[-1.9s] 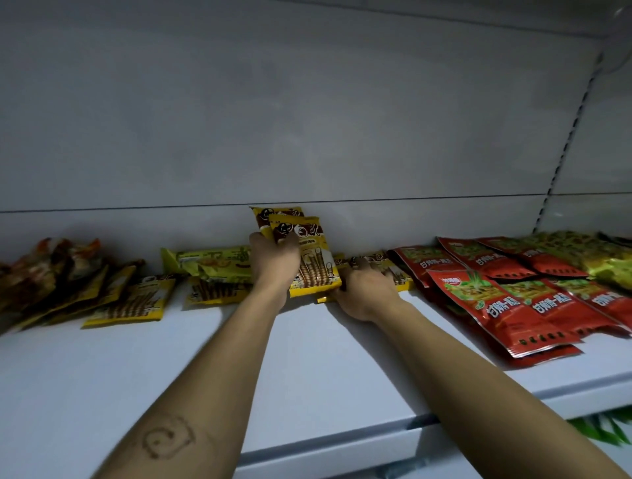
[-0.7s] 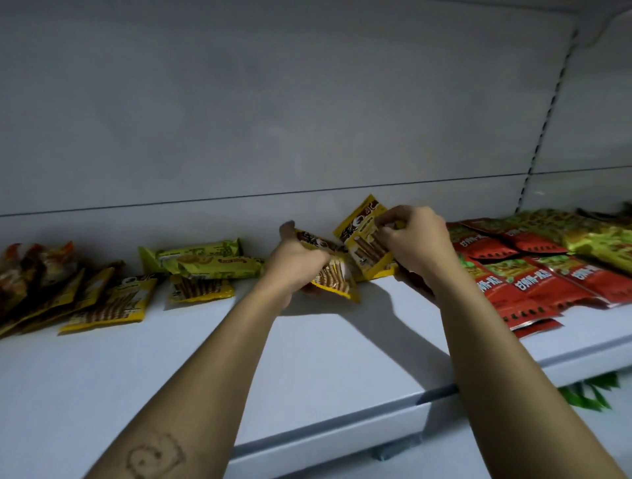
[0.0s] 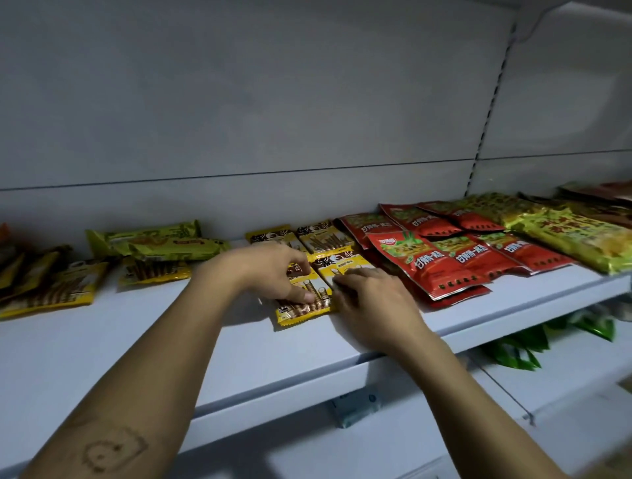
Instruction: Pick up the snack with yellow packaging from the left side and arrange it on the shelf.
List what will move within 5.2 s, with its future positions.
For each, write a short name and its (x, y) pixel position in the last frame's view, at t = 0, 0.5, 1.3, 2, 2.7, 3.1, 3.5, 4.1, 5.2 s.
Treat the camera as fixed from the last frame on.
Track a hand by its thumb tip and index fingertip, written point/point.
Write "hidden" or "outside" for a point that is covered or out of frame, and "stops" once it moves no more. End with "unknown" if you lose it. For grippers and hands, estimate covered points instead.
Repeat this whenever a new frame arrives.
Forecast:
yellow biscuit stick packet: (301, 294) (315, 291) (304, 285) stops
yellow biscuit stick packet: (57, 288) (57, 288) (57, 288) (57, 288) (75, 286) (74, 304) (92, 298) (89, 328) (215, 204)
yellow biscuit stick packet: (154, 272) (154, 272) (154, 272) (154, 272) (127, 269) (140, 287) (155, 285) (162, 264) (284, 190)
left hand: (316, 298)/(310, 270) (324, 268)/(320, 251) (295, 252)/(287, 244) (271, 246)/(257, 235) (85, 298)/(74, 276) (74, 283)/(73, 295) (85, 293)/(63, 273) (96, 318)/(112, 297) (209, 182)/(201, 188)
right hand: (334, 285)/(333, 283) (342, 237)/(339, 235) (335, 245)/(316, 229) (288, 221)/(284, 197) (111, 289)/(122, 270) (101, 289)/(141, 288) (121, 283)/(162, 278) (136, 248)/(142, 211) (299, 187)/(298, 173)

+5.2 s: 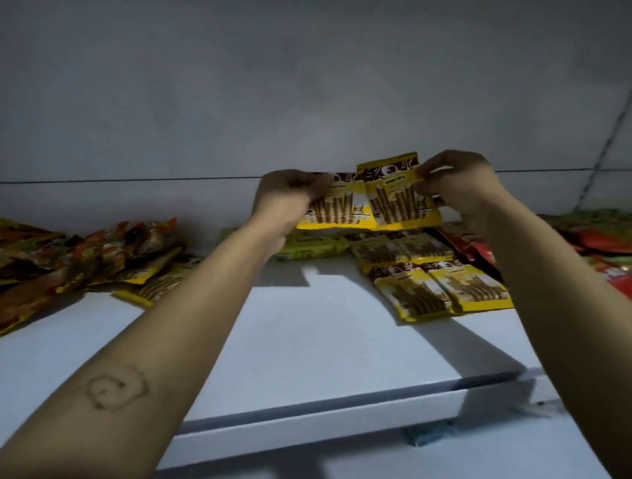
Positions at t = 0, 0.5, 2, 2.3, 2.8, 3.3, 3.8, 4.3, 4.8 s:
yellow biscuit stick packet: (334, 202) (382, 240) stops
yellow biscuit stick packet: (397, 193) (416, 228) (421, 235) stops
yellow biscuit stick packet: (158, 284) (158, 284) (178, 286) (174, 290) (221, 284) (223, 266) (314, 219) (483, 244) (459, 281)
yellow biscuit stick packet: (138, 269) (138, 269) (165, 260) (164, 263) (184, 280) (187, 285) (285, 287) (424, 286) (420, 282)
orange cartoon snack bag: hidden hidden (137, 240) (137, 240) (137, 240) (150, 248) (187, 257) stops
left hand: (331, 181)/(324, 186) (376, 241)/(368, 223) (145, 268)/(144, 265) (157, 291)/(154, 271) (183, 283)/(167, 281) (182, 292)/(152, 246) (249, 277)/(259, 245) (407, 258)/(436, 248) (453, 283)/(427, 285)
right hand: (417, 190)/(417, 176) (436, 217)/(424, 206) (195, 284)/(194, 282) (168, 293)/(188, 288) (201, 283)/(235, 262) (222, 257)/(218, 236) (323, 214)/(321, 187) (512, 240)/(500, 223) (461, 276)/(455, 269)

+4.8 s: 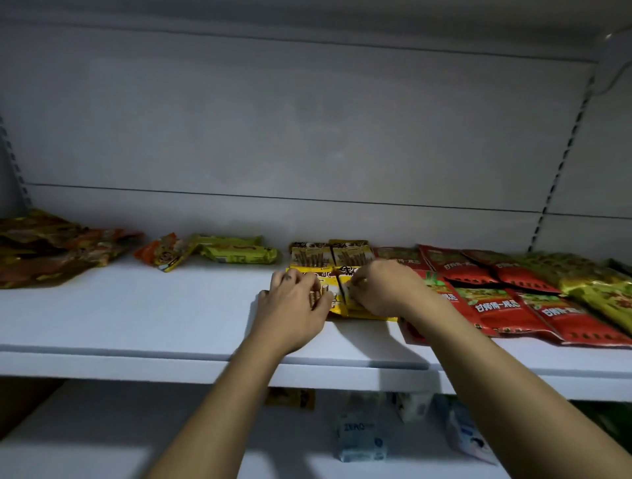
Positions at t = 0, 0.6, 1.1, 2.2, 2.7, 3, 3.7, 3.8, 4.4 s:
long yellow-green snack pack: (227, 242) (227, 242) (227, 242) (223, 247) (220, 225) (212, 229) (241, 203) (263, 195) outside
long yellow-green snack pack: (239, 254) (239, 254) (239, 254) (239, 258) (218, 221) (218, 225) (248, 209) (272, 205) outside
left hand: (330, 288)/(318, 289) (339, 300)/(317, 278) (232, 268)/(222, 255) (196, 246)/(205, 233) (202, 219)/(218, 216) (202, 232)/(220, 226) (230, 197)/(235, 183) (250, 191)/(258, 175) outside
right hand: (349, 286)/(355, 282) (342, 291)/(345, 283) (247, 276)/(257, 266) (235, 255)/(251, 247) (219, 244)/(242, 218) (213, 247)/(230, 224) (239, 219)/(271, 196) (259, 215)/(294, 192) outside

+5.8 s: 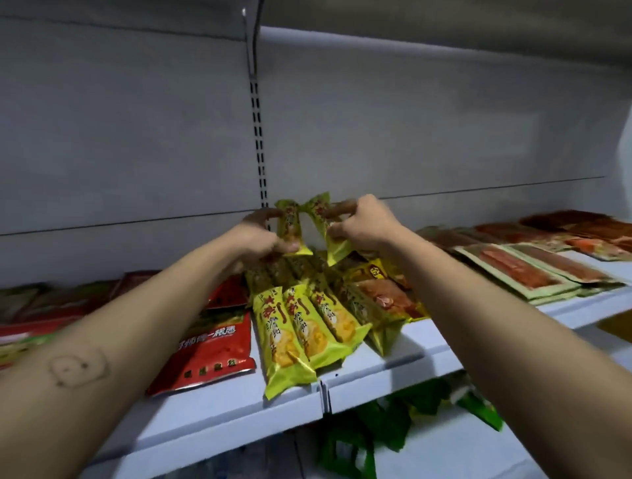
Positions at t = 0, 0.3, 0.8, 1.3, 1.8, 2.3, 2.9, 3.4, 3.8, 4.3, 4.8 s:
long yellow-green snack pack: (290, 227) (287, 253) (297, 254) (304, 252) (312, 258) (298, 256) (290, 259) (290, 259) hidden hidden hidden
long yellow-green snack pack: (328, 227) (313, 250) (317, 252) (330, 248) (337, 254) (320, 251) (316, 253) (316, 253) hidden hidden hidden
left hand: (300, 249)/(285, 216) (301, 262)/(273, 246) (297, 250)/(282, 267) (311, 264)/(284, 254) (336, 314)/(315, 298) (301, 272)/(287, 248) (249, 260)/(229, 241) outside unknown
right hand: (329, 227)/(322, 214) (306, 253)/(299, 241) (312, 250)/(306, 247) (321, 264)/(325, 245) (327, 323)/(325, 301) (324, 259)/(321, 243) (287, 241)/(281, 215) outside unknown

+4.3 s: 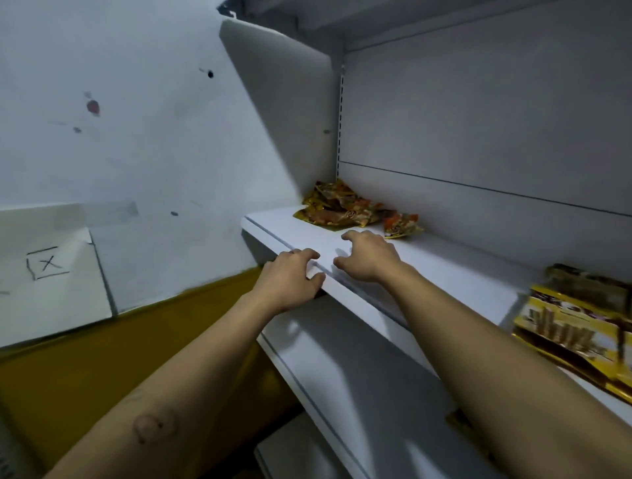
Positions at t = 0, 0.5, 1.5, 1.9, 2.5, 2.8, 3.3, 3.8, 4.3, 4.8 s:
orange cartoon snack bag: (401, 225) (401, 225) (403, 227) (400, 197) (379, 190) (388, 199) (399, 201) (398, 209) (400, 217) (401, 226)
orange cartoon snack bag: (367, 212) (367, 212) (381, 212) (377, 197) (376, 208) (378, 212) (376, 194) (396, 200) (389, 216) (390, 225)
orange cartoon snack bag: hidden hidden hidden hidden (341, 197) (341, 197) (341, 197) (341, 197) (369, 214) (366, 216)
left hand: (324, 270)/(317, 252) (318, 223)/(316, 211) (386, 204)/(381, 198) (369, 176)/(374, 177) (383, 215)/(383, 192) (379, 219)/(387, 197) (379, 196)/(379, 184) (366, 199)/(369, 190) (378, 225)/(372, 219) (381, 215)/(385, 205)
right hand: (335, 258)/(343, 233) (340, 221)/(346, 214) (406, 230)/(424, 222) (409, 205)/(408, 194) (390, 181)/(387, 191) (410, 192)/(407, 197) (402, 197)/(407, 196) (406, 197)/(412, 198) (407, 201)/(413, 208) (409, 209)/(411, 221)

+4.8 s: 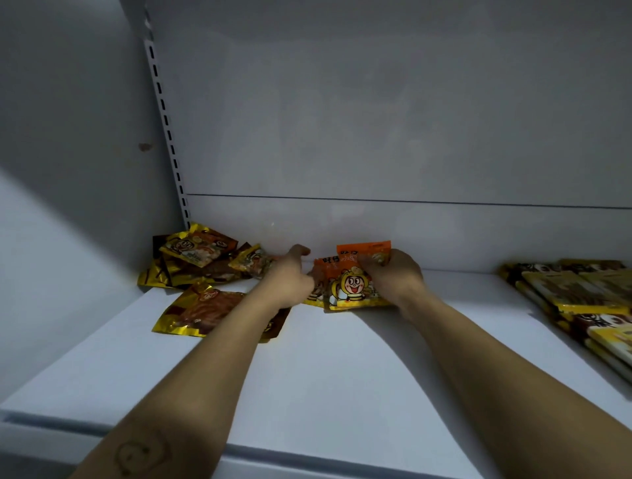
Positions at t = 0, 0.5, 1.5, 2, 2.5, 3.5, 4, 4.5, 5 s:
orange cartoon snack bag: (359, 277) (352, 257) (441, 205) outside hidden hidden hidden hidden outside
orange cartoon snack bag: (333, 277) (322, 255) (389, 200) outside hidden hidden hidden hidden outside
orange cartoon snack bag: (316, 283) (302, 253) (367, 198) hidden hidden hidden hidden hidden outside
left hand: (321, 269)/(309, 250) (330, 260)/(324, 249) (389, 206)/(382, 202) outside unknown
right hand: (360, 250)/(363, 264) (356, 230)/(361, 237) (426, 208)/(453, 195) outside unknown

